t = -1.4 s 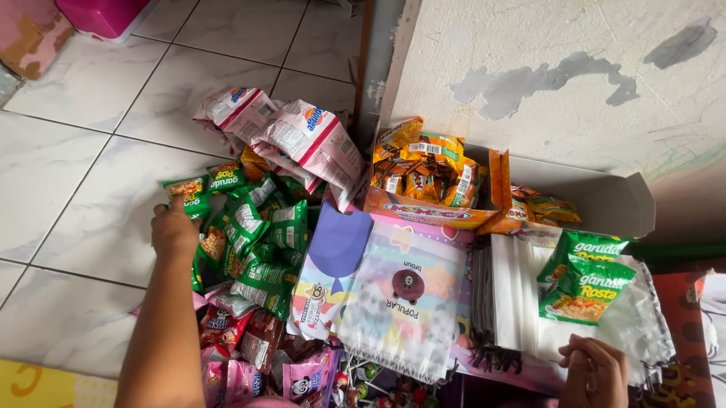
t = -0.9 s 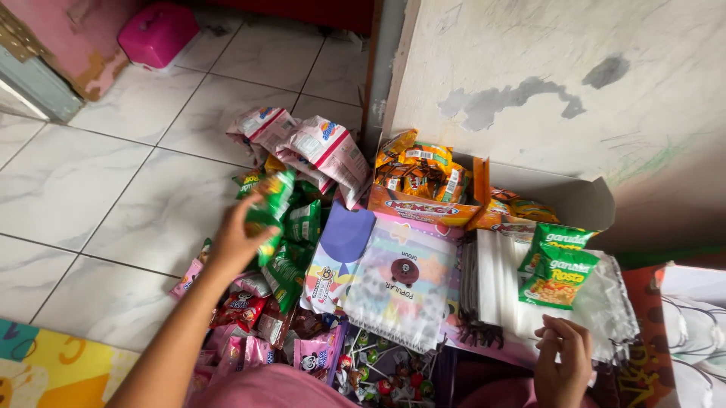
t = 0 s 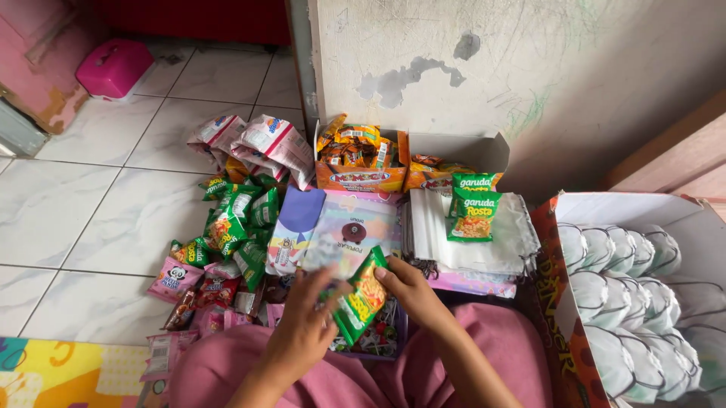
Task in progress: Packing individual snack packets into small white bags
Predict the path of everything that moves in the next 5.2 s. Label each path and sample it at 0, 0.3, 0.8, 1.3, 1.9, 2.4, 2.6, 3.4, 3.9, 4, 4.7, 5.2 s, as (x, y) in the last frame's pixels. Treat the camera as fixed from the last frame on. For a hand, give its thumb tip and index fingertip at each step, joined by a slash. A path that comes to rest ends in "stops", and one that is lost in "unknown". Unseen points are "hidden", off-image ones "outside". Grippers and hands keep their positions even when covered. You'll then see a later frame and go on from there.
green Garuda Rosta snack packet: (360, 297) (345, 308) (352, 308) (362, 293) (324, 293) (353, 309) (359, 305) (414, 273) (481, 233) stops
brown Hello Panda snack packet: (181, 311) (181, 311) (181, 311) (181, 311) (181, 311) (181, 311) (181, 311) (181, 311) (181, 311) (181, 311) (178, 297) (176, 288)
left hand: (329, 315)/(349, 283) (313, 296)/(317, 299) (315, 292)/(303, 320) (329, 301)/(314, 324) (319, 296)/(312, 282) (354, 313)/(343, 297) (350, 317)/(346, 295) (358, 323)/(352, 292) (353, 321)/(357, 305) (353, 320)/(356, 304) (195, 264)/(200, 252) (177, 298)/(174, 304)
right hand: (377, 271)/(371, 276) (367, 283)/(381, 295) (381, 277)/(396, 298) (398, 272)/(407, 293) (363, 299)/(359, 315) (360, 304)/(363, 295) (363, 301)/(362, 286) (423, 274)/(428, 266) (485, 229)/(493, 222) (483, 231)/(500, 217) (510, 265)/(509, 251) (504, 263)/(500, 246)

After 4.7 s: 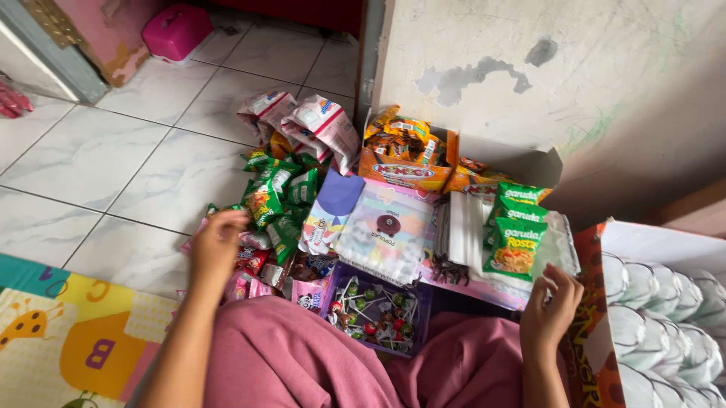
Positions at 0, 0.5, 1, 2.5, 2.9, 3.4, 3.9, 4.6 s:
brown Hello Panda snack packet: (215, 256) (214, 247) (396, 309) (432, 321) (433, 315) (427, 302) (419, 299) (579, 235)
left hand: (238, 226)/(244, 216) (213, 256)/(208, 262) (396, 306)/(389, 293) (400, 311)/(388, 323) (423, 335)/(425, 323) (422, 335)/(418, 324) (402, 303)/(396, 279) (382, 294)/(383, 283)
right hand: (546, 282)/(548, 267) (540, 279)/(538, 261) (420, 279)/(410, 282) (455, 275)/(458, 295) (453, 265)/(453, 283) (458, 274)/(458, 287) (452, 278)/(450, 288) (610, 226)/(603, 237)

